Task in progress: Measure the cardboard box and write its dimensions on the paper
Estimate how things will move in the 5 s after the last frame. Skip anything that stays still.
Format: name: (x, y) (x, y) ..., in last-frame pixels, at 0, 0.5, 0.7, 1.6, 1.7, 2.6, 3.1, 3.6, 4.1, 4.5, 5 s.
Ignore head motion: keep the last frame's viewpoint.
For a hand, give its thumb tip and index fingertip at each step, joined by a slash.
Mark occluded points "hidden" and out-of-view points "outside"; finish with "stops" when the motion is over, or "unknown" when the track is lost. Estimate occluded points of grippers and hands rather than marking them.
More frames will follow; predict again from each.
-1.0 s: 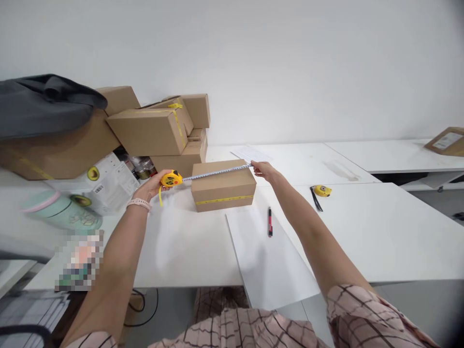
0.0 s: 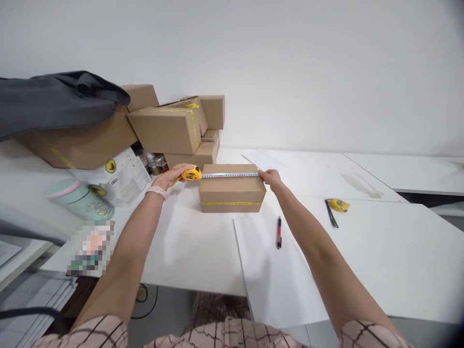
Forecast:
cardboard box with yellow tape: (232, 189) (232, 189) (232, 189) (232, 189) (232, 189) (236, 189) (231, 185) (232, 185) (231, 185) (232, 189) (232, 199)
yellow tape measure with yellow strap: (191, 174) (238, 222) (237, 216) (237, 218) (224, 220) (199, 197) (234, 249) (227, 250) (229, 250) (186, 244) (200, 229)
left hand: (195, 168)/(196, 170) (239, 209)/(246, 214) (239, 200)/(244, 209) (241, 205)/(245, 211) (228, 212)/(227, 206) (205, 198)/(203, 189) (241, 248)/(239, 238) (234, 250)/(234, 241) (236, 251)/(236, 241) (189, 249)/(190, 225) (204, 229)/(201, 220)
right hand: (259, 170)/(264, 175) (232, 159)/(238, 164) (231, 160)/(237, 165) (233, 156)/(234, 162) (252, 145)/(246, 149) (255, 167)/(255, 170) (255, 167)/(246, 156) (253, 170)/(240, 163) (253, 170)/(240, 163) (252, 172)/(244, 166) (247, 204)/(248, 191)

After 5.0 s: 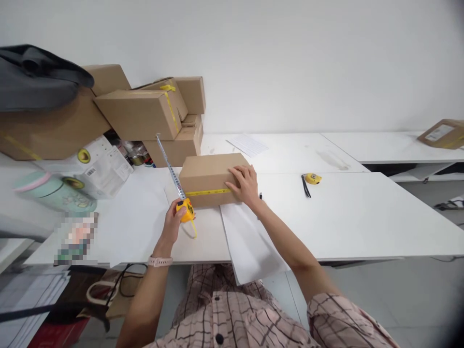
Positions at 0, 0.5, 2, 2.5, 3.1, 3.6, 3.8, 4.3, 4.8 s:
yellow tape measure with yellow strap: (186, 210) (224, 266) (200, 212) stops
red and black pen: (260, 197) (260, 197) (283, 185) (270, 181) (268, 182) stops
left hand: (187, 206)/(185, 200) (225, 280)/(232, 255) (266, 222)/(264, 208) (271, 222)/(266, 203) stops
right hand: (228, 181)/(228, 169) (287, 186)/(277, 177) (272, 178)/(273, 181) (256, 181)/(258, 186) (258, 185)/(262, 189) stops

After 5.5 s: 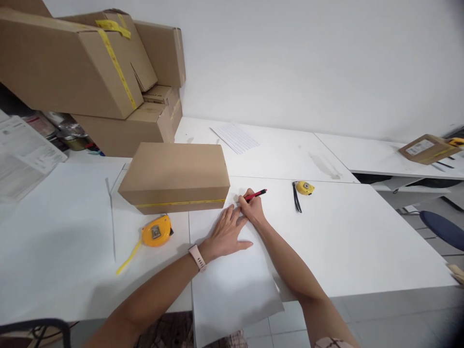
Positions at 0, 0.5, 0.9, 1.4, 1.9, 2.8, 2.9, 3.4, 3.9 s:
red and black pen: (252, 195) (252, 196) (252, 196) (252, 196) (251, 196) (253, 196) (253, 196) (255, 195) (242, 223)
left hand: (251, 245)/(248, 219) (251, 245)/(248, 219) (252, 245)/(248, 220) (252, 244)/(247, 220) (252, 244)/(248, 221) (252, 244)/(248, 220) (253, 244)/(248, 220) (252, 244)/(248, 220) (223, 248)/(222, 240)
right hand: (240, 197)/(246, 202) (240, 196)/(246, 201) (240, 196)/(245, 202) (240, 196)/(245, 201) (240, 197)/(246, 202) (241, 196)/(247, 201) (241, 197)/(247, 201) (243, 195)/(247, 200) (242, 212)/(235, 209)

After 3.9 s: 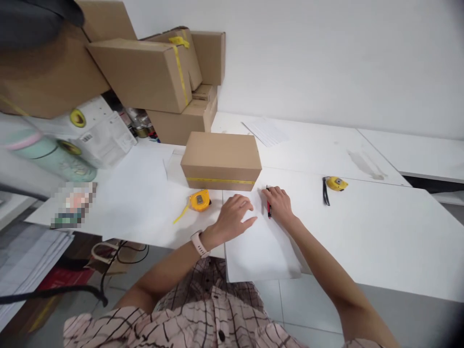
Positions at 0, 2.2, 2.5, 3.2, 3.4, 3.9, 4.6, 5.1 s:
yellow tape measure with yellow strap: (200, 200) (170, 142) (170, 142) (168, 144) (183, 183) (223, 196) (177, 197) (174, 155)
red and black pen: (268, 204) (261, 214) stops
left hand: (252, 217)/(252, 212) (173, 132)/(174, 139) (172, 130)/(173, 137) (172, 141)/(174, 142) (183, 180)/(194, 176) (221, 184)/(228, 195) (183, 193)/(183, 182) (170, 147)/(178, 148)
right hand: (268, 196)/(261, 193) (251, 147)/(256, 152) (250, 147)/(258, 153) (256, 144)/(259, 151) (256, 128)/(257, 137) (225, 129)/(227, 138) (267, 124)/(259, 129) (246, 133)/(251, 138)

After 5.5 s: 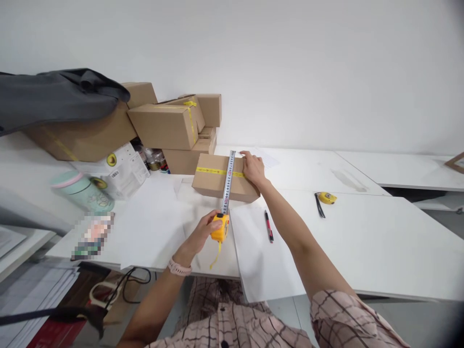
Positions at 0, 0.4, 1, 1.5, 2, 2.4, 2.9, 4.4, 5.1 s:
yellow tape measure with yellow strap: (220, 226) (220, 233) (208, 240) (222, 272) (243, 255) (214, 217) (205, 217) stops
red and black pen: (268, 226) (268, 226) (268, 226) (268, 226) (268, 226) (270, 227) (287, 201) hidden (283, 200)
left hand: (224, 223)/(226, 218) (223, 230)/(226, 224) (209, 242)/(216, 225) (228, 278)/(231, 258) (246, 267)/(239, 231) (219, 223)/(214, 207) (261, 230)/(263, 218) (285, 237)/(279, 217) (285, 237)/(279, 216)
right hand: (246, 160)/(240, 154) (242, 163)/(232, 155) (228, 174)/(234, 160) (262, 172)/(251, 171) (254, 228)/(246, 229) (267, 220)/(268, 215) (288, 201)/(290, 198) unknown

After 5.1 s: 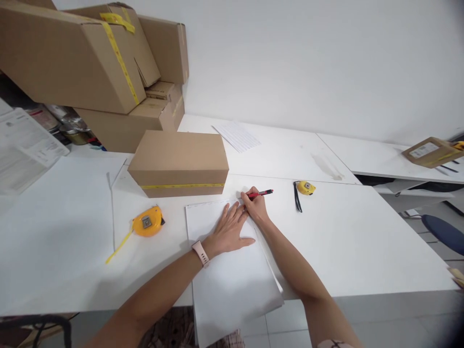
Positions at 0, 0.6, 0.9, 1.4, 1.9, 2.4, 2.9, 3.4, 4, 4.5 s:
right hand: (241, 192)/(247, 198) (241, 193)/(246, 199) (240, 193)/(246, 199) (242, 193)/(247, 199) (243, 194)/(248, 199) (243, 194)/(248, 199) (244, 194)/(248, 199) (245, 193)/(250, 198) (244, 194)/(249, 198) (254, 190)/(251, 188)

